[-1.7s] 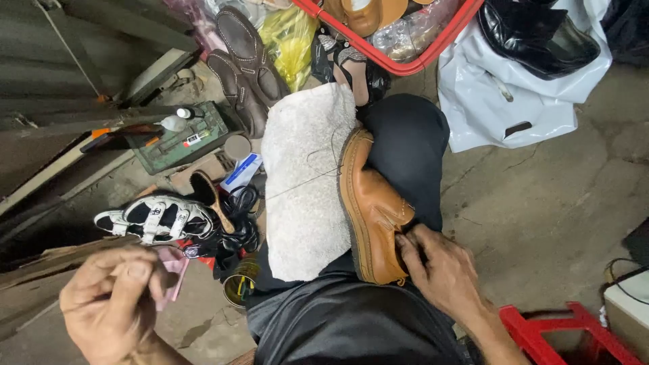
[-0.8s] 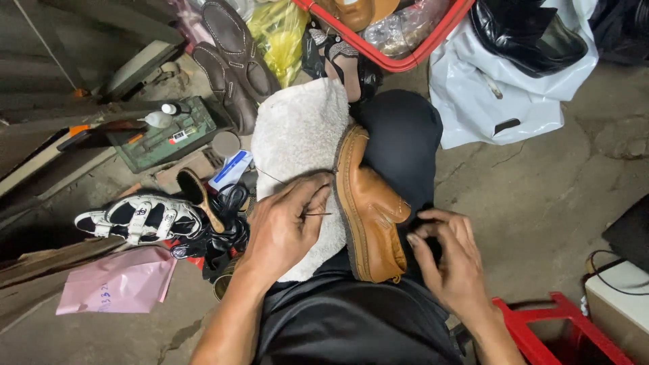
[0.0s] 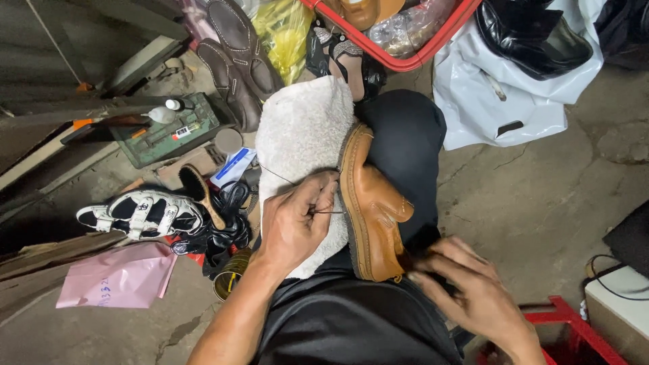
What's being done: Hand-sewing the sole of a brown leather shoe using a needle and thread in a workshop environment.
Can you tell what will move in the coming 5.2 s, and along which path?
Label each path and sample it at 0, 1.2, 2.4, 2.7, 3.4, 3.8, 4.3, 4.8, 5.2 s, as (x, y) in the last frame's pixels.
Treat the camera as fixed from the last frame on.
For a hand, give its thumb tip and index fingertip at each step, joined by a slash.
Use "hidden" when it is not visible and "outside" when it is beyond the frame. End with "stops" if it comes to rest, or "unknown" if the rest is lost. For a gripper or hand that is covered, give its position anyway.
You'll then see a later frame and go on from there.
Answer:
stitching awl: (306, 212) (306, 212) (303, 196) (306, 195) (306, 185) (307, 175) (291, 188) (294, 191) (300, 184)
dark sewing thread: (286, 180) (294, 184) (326, 159) stops
left hand: (331, 187)/(335, 180) (332, 190)/(335, 178) (304, 220)/(320, 190) (304, 221)/(321, 188) (281, 207)/(329, 183) (314, 187)/(328, 187) (288, 197)/(306, 192) (304, 199)/(308, 190) (312, 193)/(315, 185)
right hand: (415, 276)/(413, 266) (397, 251)/(381, 233) (367, 216)/(359, 206) (366, 215)/(357, 202) (361, 213)/(347, 199) (373, 220)/(357, 204) (470, 239)/(465, 235) (464, 305)/(446, 305) (384, 235)/(362, 225)

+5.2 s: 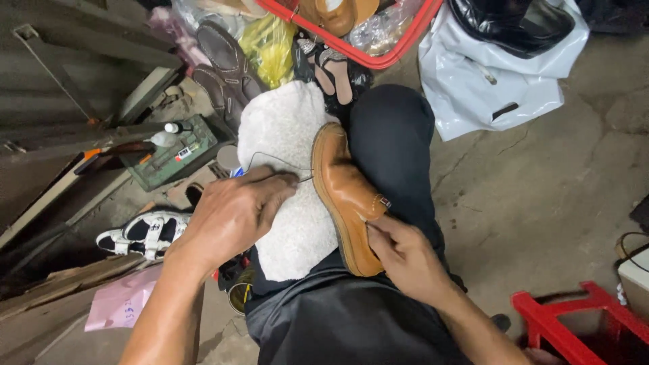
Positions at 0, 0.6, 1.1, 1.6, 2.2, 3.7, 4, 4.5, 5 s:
tan leather shoe: (347, 199) (344, 199) (345, 200) (352, 207) (351, 207) (355, 208) stops
stitching awl: (278, 187) (278, 177) (287, 165) (293, 187) (263, 201) (288, 234) (253, 301) (275, 300) (265, 303)
dark sewing thread: (271, 156) (271, 156) (271, 156) (271, 156) (297, 152) (273, 164) (300, 227) (310, 228) (296, 167)
left hand: (289, 193)/(294, 186) (284, 184)/(299, 187) (298, 169)/(313, 168) (299, 194)/(308, 193) (320, 199)/(273, 200) (326, 229)/(306, 240) (287, 272)/(253, 301) (317, 297)/(299, 308) (312, 290)/(264, 217)
right hand: (371, 229)/(352, 222) (356, 209)/(343, 209) (344, 206)/(337, 196) (366, 203)/(353, 206) (375, 222)/(362, 223) (337, 201)/(321, 163) (327, 196)/(316, 154) (410, 244)/(405, 213) (404, 240)/(400, 230)

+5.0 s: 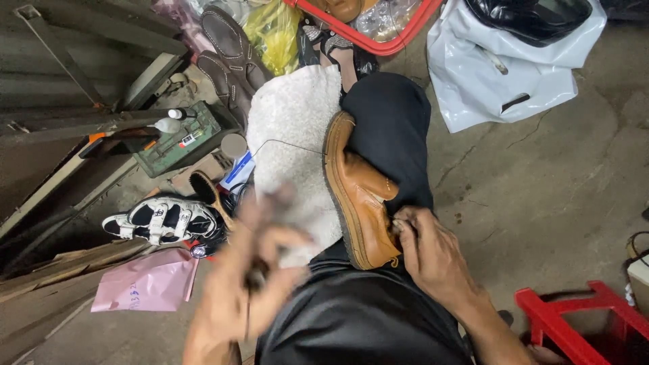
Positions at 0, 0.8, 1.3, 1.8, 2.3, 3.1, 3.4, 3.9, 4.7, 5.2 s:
stitching awl: (253, 282) (283, 202) (251, 174) (297, 202) (280, 210) hidden hidden hidden (294, 204) (279, 201)
dark sewing thread: (287, 143) (288, 146) (302, 152) (277, 143) (285, 139) (295, 170) (290, 170) (297, 157) (273, 169) (282, 162)
left hand: (304, 272)/(255, 195) (302, 175)/(288, 157) (280, 149)/(283, 144) (317, 177)/(288, 135) (304, 201)/(303, 192) (234, 230)/(234, 222) (155, 221)/(160, 213) (311, 184)/(294, 137) (312, 180)/(320, 170) (304, 186)/(286, 158)
right hand: (403, 228)/(400, 219) (462, 276)/(449, 274) (460, 270)/(450, 271) (471, 263)/(472, 245) (401, 234)/(400, 209) (387, 224)/(378, 207) (390, 221)/(412, 239) (495, 295)/(476, 317) (402, 240)/(377, 230) (413, 230)/(390, 209)

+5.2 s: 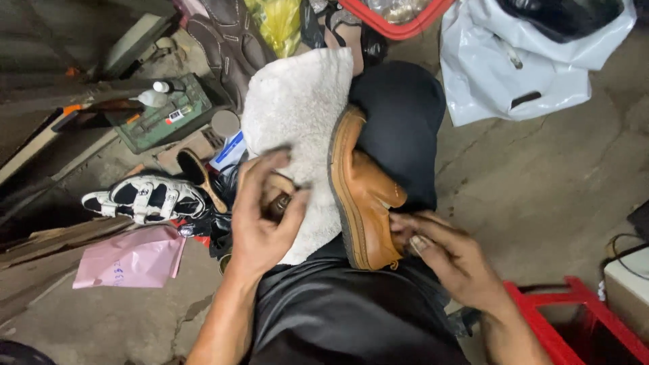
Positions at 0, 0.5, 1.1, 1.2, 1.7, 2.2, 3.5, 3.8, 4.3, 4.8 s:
tan leather shoe: (363, 191) (356, 187) (358, 180) (358, 180) (356, 180) (361, 180) (349, 194) (354, 194) (355, 187) (356, 184)
stitching awl: (278, 205) (284, 204) (292, 187) (292, 187) (292, 188) (297, 179) (278, 183) (285, 181) (288, 170) (292, 164)
dark sewing thread: (281, 158) (290, 149) (290, 149) (290, 149) (290, 149) (290, 149) (288, 153) (300, 145) (302, 138) (300, 136)
left hand: (305, 189)/(288, 158) (292, 226)/(298, 191) (292, 209)/(305, 179) (292, 210)/(304, 180) (290, 215)/(306, 175) (285, 196)/(322, 165) (289, 189)/(297, 175) (301, 187)/(306, 177) (290, 180)/(306, 176) (291, 175)/(308, 175)
right hand: (417, 241)/(394, 216) (352, 210)/(389, 230) (351, 204)/(345, 194) (352, 202)/(346, 189) (350, 200)/(341, 186) (348, 196)/(335, 179) (429, 300)/(425, 306) (384, 231)/(373, 218) (357, 195)/(347, 188) (360, 193)/(346, 184)

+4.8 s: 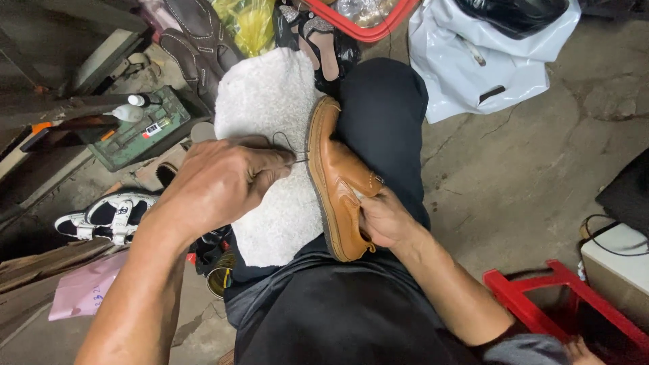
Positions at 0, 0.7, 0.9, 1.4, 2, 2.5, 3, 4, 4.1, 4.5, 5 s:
tan leather shoe: (340, 180) (342, 187) (341, 184) (353, 185) (350, 189) (346, 186) (346, 186) (351, 187) stops
stitching awl: (274, 163) (274, 182) (275, 176) (171, 200) (232, 194) (286, 191) (276, 207) (199, 233) (215, 222) (271, 217) (272, 218)
dark sewing thread: (281, 138) (291, 141) (286, 140) (275, 169) (287, 150) (293, 137) (292, 146) (280, 179) (279, 176) (287, 151) (286, 154)
left hand: (274, 173)/(291, 173) (288, 178)/(301, 175) (303, 173)/(297, 177) (238, 207)/(166, 214) (276, 191)/(256, 199) (296, 177)/(299, 179) (299, 201)/(273, 227) (225, 200)/(211, 233) (244, 192)/(235, 216) (314, 213)/(307, 230) (281, 202)/(273, 192)
right hand: (344, 189)/(330, 182) (363, 206)/(368, 225) (360, 208)/(345, 210) (378, 215)/(354, 185) (436, 211)/(432, 190) (342, 192)/(336, 162) (313, 185)/(311, 147) (405, 238)/(388, 229) (419, 243)/(402, 240) (444, 258)/(431, 258) (451, 242)/(446, 232)

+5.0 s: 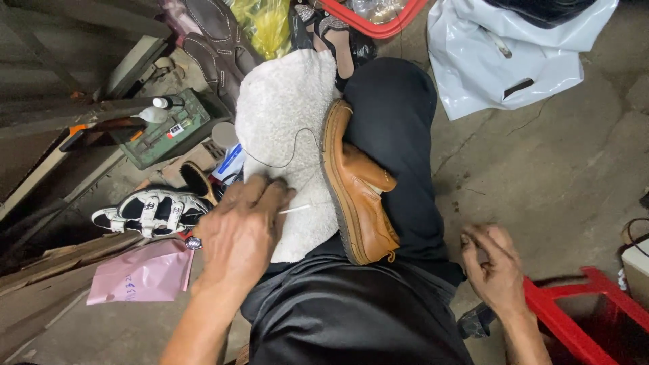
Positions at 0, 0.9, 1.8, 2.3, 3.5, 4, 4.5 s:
stitching awl: (278, 213) hidden (295, 203) (294, 198) (281, 194) (288, 187) (288, 180)
dark sewing thread: (293, 150) (290, 163) (275, 165) (270, 164) (251, 161) stops
left hand: (287, 197)/(280, 187) (164, 211)/(172, 204) (309, 176)/(314, 168) (308, 178)/(318, 165) (282, 216)/(294, 185) (283, 211)/(303, 177) (257, 209)/(305, 178)
right hand: (466, 242)/(462, 231) (399, 222)/(418, 245) (401, 229)/(395, 201) (416, 257)/(402, 234) (340, 196)/(329, 186) (345, 196)/(339, 183) (339, 195)/(353, 211)

